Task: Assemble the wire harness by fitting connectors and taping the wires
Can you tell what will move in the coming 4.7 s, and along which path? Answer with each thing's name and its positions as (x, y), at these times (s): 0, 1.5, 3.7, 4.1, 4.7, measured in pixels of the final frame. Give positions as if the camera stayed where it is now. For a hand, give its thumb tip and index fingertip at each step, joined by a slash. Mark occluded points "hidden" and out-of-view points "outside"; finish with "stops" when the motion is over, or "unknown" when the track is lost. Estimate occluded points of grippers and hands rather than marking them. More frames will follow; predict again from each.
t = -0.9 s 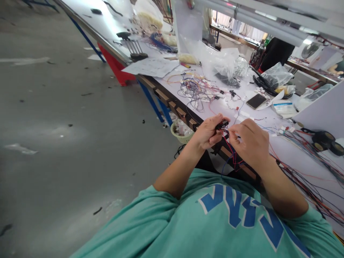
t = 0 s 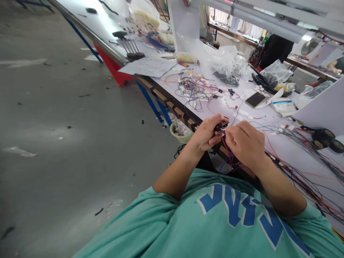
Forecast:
black multi-pin connector with wire bundle: (220, 127) (221, 114) hidden hidden hidden
thin red wire: (226, 131) (232, 119) hidden hidden hidden
left hand: (222, 108)/(228, 123) (227, 102)/(225, 109) unknown
right hand: (230, 129)/(226, 134) (234, 122)/(227, 118) (322, 169)/(320, 172) (330, 178)/(320, 175) (329, 182)/(319, 175)

